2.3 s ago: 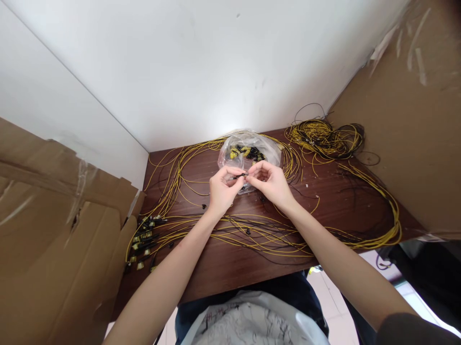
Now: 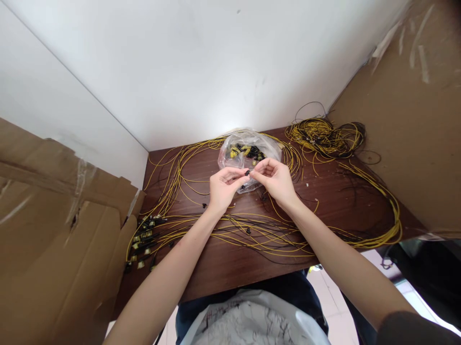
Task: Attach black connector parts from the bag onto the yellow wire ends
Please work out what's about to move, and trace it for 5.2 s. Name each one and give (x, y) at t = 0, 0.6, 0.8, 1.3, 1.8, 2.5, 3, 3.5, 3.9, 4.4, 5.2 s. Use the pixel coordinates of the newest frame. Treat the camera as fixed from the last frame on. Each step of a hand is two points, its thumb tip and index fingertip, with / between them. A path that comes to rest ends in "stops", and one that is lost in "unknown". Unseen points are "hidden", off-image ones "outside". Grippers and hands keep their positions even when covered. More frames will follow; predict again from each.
right hand: (249, 173)/(256, 171) (253, 172)/(251, 174) (253, 173)/(252, 177) (251, 174)/(249, 178) (249, 174)/(246, 171) (251, 173)/(252, 173) (251, 173)/(249, 171) (252, 171)/(251, 174) (250, 173)/(250, 176) stops

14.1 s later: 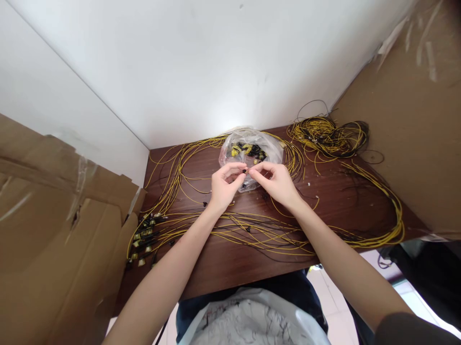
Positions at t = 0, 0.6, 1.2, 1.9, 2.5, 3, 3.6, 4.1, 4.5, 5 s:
left hand: (247, 176)/(246, 167) (248, 176)/(248, 170) (247, 176)/(249, 171) (245, 172)/(247, 168) (247, 173)/(247, 172) (246, 175)/(247, 172) (245, 176)/(245, 174) (245, 178)/(240, 180) (245, 175)/(244, 172) (245, 173)/(246, 173)

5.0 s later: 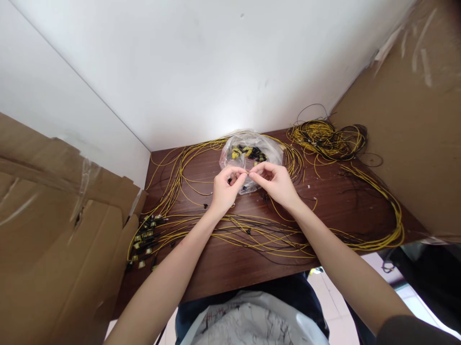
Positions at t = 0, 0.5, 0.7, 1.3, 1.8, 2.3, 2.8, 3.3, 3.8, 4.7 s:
right hand: (251, 175)/(250, 176) (251, 173)/(251, 175) (251, 172)/(251, 174) (253, 170)/(255, 172) (253, 170)/(255, 173) (257, 166)/(258, 168) (252, 174)/(251, 175) (251, 176)/(250, 178) (250, 178)/(249, 179) (247, 179)/(249, 181)

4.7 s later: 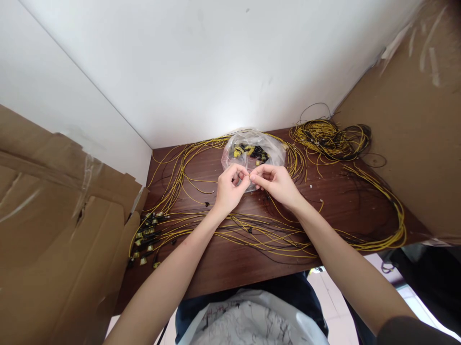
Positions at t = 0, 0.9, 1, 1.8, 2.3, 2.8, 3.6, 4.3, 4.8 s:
thin yellow and black wire: (279, 212) (279, 212) (279, 212) (279, 212) (280, 213) (279, 213) (266, 212) (261, 200) (263, 201)
left hand: (249, 177)/(248, 178) (250, 176)/(251, 175) (250, 176)/(251, 176) (249, 176)/(250, 177) (250, 175)/(251, 176) (246, 173)/(247, 177) (238, 173)/(241, 176) (229, 167)/(233, 170) (232, 168)/(234, 173)
right hand: (249, 178)/(251, 180) (252, 174)/(253, 175) (252, 174)/(253, 175) (253, 175)/(252, 177) (255, 175)/(253, 179) (250, 179)/(250, 178) (242, 173)/(244, 176) (233, 169)/(234, 173) (235, 170)/(236, 174)

